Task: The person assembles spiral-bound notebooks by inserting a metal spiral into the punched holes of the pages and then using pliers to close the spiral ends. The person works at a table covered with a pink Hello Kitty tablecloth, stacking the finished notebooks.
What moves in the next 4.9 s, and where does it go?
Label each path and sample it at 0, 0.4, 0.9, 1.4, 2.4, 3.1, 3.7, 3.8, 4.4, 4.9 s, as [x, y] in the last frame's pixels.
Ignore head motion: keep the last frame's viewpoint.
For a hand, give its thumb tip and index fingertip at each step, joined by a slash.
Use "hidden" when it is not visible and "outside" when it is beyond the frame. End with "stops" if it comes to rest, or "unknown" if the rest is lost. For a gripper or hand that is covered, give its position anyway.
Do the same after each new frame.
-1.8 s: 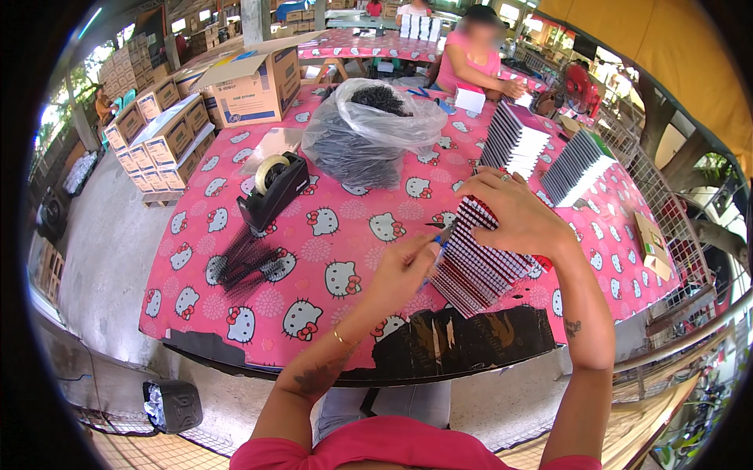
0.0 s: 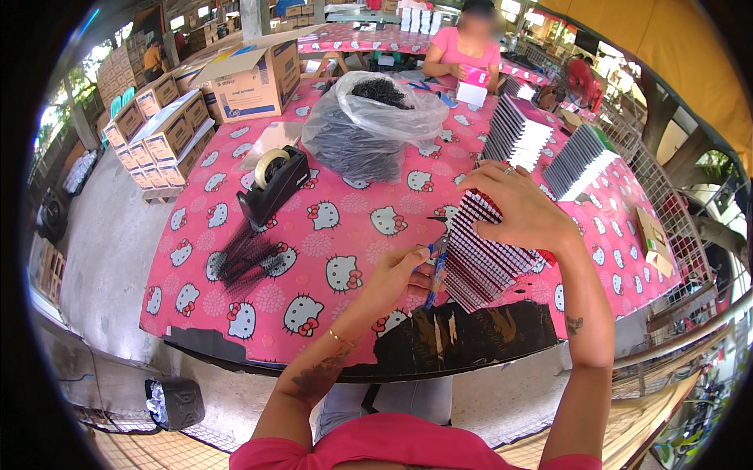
stack of red spiral notebooks: hidden [488, 247] [489, 247] [488, 247] [488, 247] [488, 247] [487, 247] [487, 247] [486, 246] [500, 233]
left hand: [424, 249]/[438, 255] [429, 255]/[431, 242] [423, 253]/[434, 257] [424, 255]/[436, 253] [420, 252]/[433, 263] [423, 260]/[425, 244] [419, 256]/[429, 264] stops

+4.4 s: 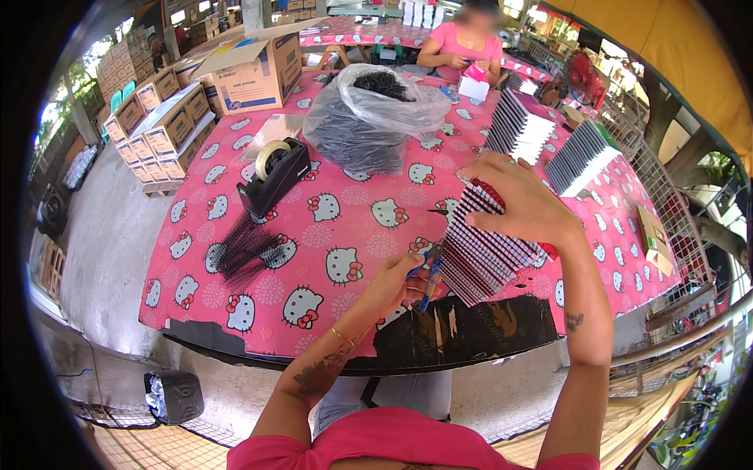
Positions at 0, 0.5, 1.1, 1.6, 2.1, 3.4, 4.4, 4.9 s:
stack of red spiral notebooks: [489, 242] [503, 230] [503, 231] [502, 230] hidden hidden [501, 230] [502, 230]
right hand: [480, 209]/[472, 167] [485, 283]/[557, 256] [478, 269]/[533, 256] [474, 272]/[533, 257] unknown

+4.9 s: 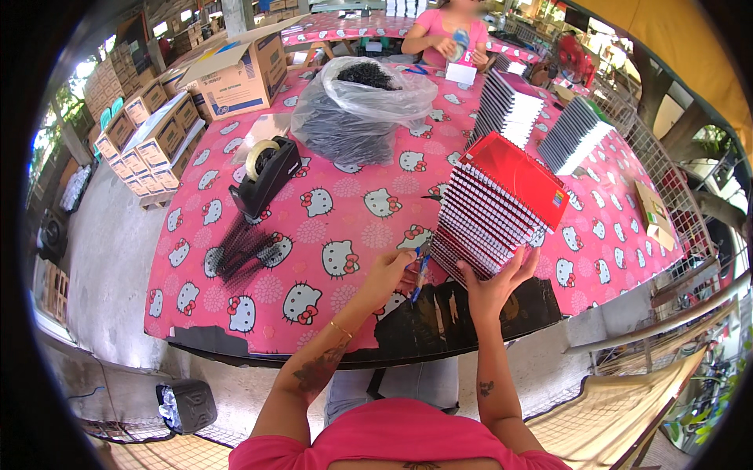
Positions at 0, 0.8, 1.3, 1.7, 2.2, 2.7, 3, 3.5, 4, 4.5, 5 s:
left hand: [411, 253]/[423, 256] [414, 259]/[413, 257] [411, 257]/[416, 260] [410, 260]/[416, 268] [411, 260]/[415, 266] stops
right hand: [461, 264]/[525, 241] [460, 269]/[521, 247] [462, 270]/[520, 247] [461, 271]/[520, 249] [460, 272]/[518, 250] [459, 274]/[517, 252] stops

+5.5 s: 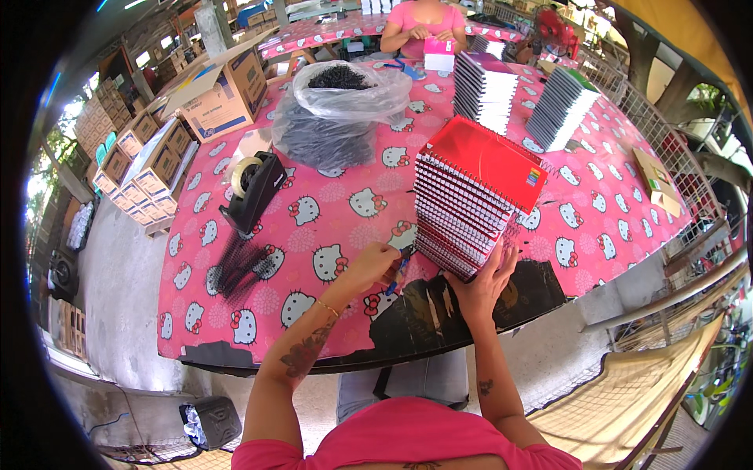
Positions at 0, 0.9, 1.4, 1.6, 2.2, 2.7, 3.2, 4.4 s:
blue-handled pliers: [400, 266] [409, 254] [357, 251] [337, 250] [337, 250] [337, 250] [337, 250] [427, 221]
left hand: [398, 252]/[400, 261] [407, 260]/[400, 258] [375, 240]/[371, 231] [393, 253]/[386, 234] [417, 195]/[443, 206] [421, 224]/[436, 230] [404, 214]/[412, 223] [421, 217]/[435, 207]
right hand: [449, 275]/[502, 241] [450, 274]/[504, 240] [525, 253]/[534, 237] [520, 227]/[507, 220] [486, 267]/[485, 252] [485, 281]/[489, 252] [487, 282]/[491, 257] [419, 163]/[409, 145]

